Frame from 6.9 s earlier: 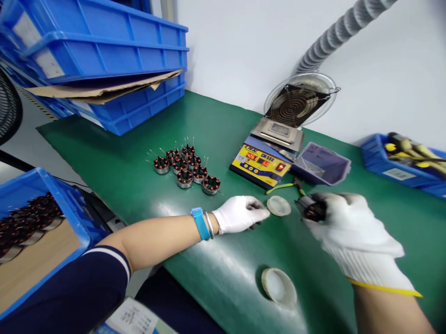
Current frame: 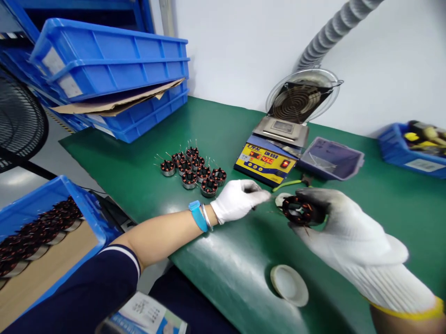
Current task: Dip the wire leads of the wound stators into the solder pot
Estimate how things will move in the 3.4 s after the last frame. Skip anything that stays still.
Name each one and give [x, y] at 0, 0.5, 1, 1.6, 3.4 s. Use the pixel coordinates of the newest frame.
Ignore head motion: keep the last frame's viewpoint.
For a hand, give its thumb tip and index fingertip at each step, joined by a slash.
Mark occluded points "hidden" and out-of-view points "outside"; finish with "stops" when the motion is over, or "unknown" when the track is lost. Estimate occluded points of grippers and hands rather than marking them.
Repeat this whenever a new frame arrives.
copper-wound stator with wire leads: hidden hidden [312, 200] [315, 187] [220, 202]
left hand: [273, 194]/[258, 202] [262, 193]/[254, 201] [272, 207]/[265, 210] [274, 207]/[268, 207] [248, 267]/[244, 235]

